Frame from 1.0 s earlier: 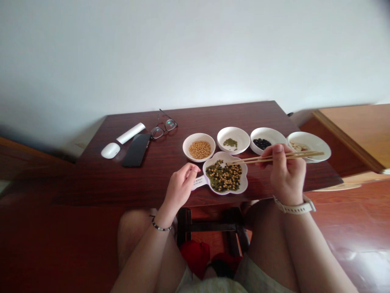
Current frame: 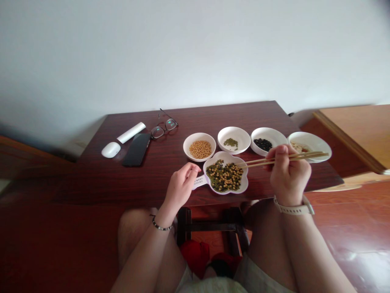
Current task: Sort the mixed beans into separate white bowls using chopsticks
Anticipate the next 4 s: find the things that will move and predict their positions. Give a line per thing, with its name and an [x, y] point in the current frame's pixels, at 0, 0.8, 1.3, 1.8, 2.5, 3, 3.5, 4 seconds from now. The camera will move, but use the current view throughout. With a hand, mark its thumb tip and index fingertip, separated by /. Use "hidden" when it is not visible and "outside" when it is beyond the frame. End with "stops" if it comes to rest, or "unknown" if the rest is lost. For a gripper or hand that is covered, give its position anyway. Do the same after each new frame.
pair of wooden chopsticks: [283, 158] [273, 160] [271, 166] [266, 167] [264, 166] [260, 168] [257, 169] [254, 171]
right hand: [281, 146]/[266, 162] [280, 144]/[265, 161] [274, 149]/[264, 168] [269, 153]/[259, 169] [264, 154]/[257, 167] [254, 160]/[252, 170] [252, 161]/[250, 172] [250, 163]/[247, 173]

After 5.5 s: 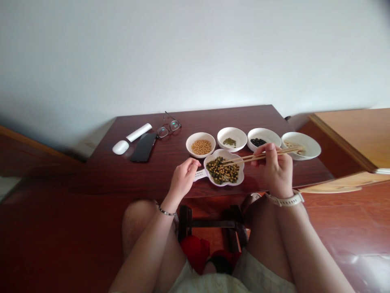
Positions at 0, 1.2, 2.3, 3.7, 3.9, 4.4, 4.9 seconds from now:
pair of wooden chopsticks: [261, 156] [246, 152] stops
right hand: [270, 143]/[255, 156] [250, 135]/[243, 150] [254, 137]/[247, 149] stops

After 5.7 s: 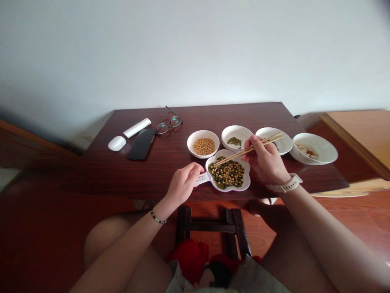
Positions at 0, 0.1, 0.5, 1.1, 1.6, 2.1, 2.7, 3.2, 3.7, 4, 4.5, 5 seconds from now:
pair of wooden chopsticks: [249, 150] [249, 150] [248, 150] [252, 138] [253, 145] [252, 155] [253, 137] [250, 137] [254, 154] [253, 155] stops
yellow soybean: hidden hidden [215, 165] [212, 145] hidden hidden hidden hidden hidden hidden hidden hidden
yellow soybean: hidden hidden hidden hidden hidden [224, 177] [214, 149] hidden hidden hidden hidden hidden
right hand: [252, 136]/[246, 148] [253, 136]/[246, 148] [250, 136]/[244, 149] [262, 122]/[254, 136] [256, 128]/[252, 142] [251, 140]/[248, 154] [264, 118]/[257, 134] [258, 120]/[250, 135] [257, 138]/[253, 151] [254, 142]/[249, 154] [251, 141]/[246, 153] [251, 141]/[246, 154]

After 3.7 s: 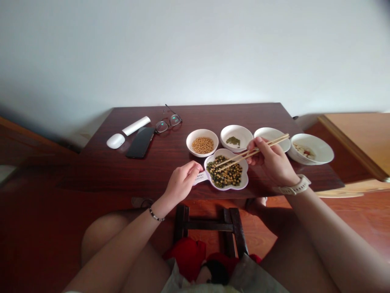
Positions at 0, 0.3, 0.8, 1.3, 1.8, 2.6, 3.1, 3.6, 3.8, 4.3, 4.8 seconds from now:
right hand: [255, 138]/[251, 150] [253, 141]/[247, 154] [250, 140]/[244, 153] [250, 140]/[245, 153] [251, 137]/[248, 150] [249, 139]/[246, 152] [250, 139]/[247, 152] [248, 139]/[245, 153] [248, 140]/[244, 153] [247, 141]/[243, 153] [250, 137]/[247, 151]

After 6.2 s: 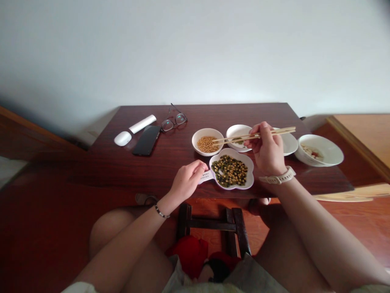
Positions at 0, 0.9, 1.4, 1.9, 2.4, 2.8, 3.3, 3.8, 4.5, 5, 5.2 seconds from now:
pair of wooden chopsticks: [254, 136] [247, 152] [247, 151] [248, 151] [256, 143] [259, 135] [255, 142] [250, 150] stops
yellow soybean: hidden hidden hidden [217, 169] [219, 157] hidden hidden hidden hidden hidden hidden
right hand: [263, 120]/[256, 134] [248, 138]/[243, 151] [248, 138]/[243, 150] [249, 137]/[244, 150] [262, 127]/[256, 141] [269, 119]/[261, 132] [261, 126]/[253, 140] [252, 136]/[246, 147] stops

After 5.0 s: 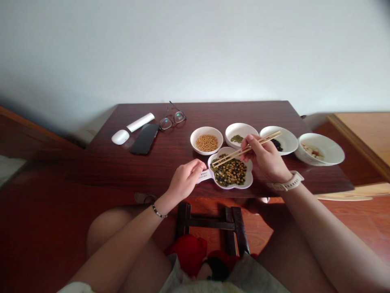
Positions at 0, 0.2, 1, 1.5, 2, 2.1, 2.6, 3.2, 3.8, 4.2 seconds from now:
pair of wooden chopsticks: [247, 149] [247, 149] [259, 136] [255, 137] [257, 137] [257, 137] [262, 141] [254, 147] [254, 147] [260, 141]
yellow soybean: hidden [213, 166] [218, 142] hidden hidden hidden hidden hidden hidden hidden
yellow soybean: hidden hidden hidden hidden hidden hidden hidden hidden [218, 161] [219, 152]
right hand: [249, 136]/[243, 147] [248, 135]/[243, 147] [271, 119]/[263, 133] [261, 124]/[252, 136] [261, 124]/[253, 137] [264, 124]/[254, 136] [270, 125]/[260, 139] [256, 136]/[247, 147] [255, 133]/[250, 146] [269, 125]/[260, 139]

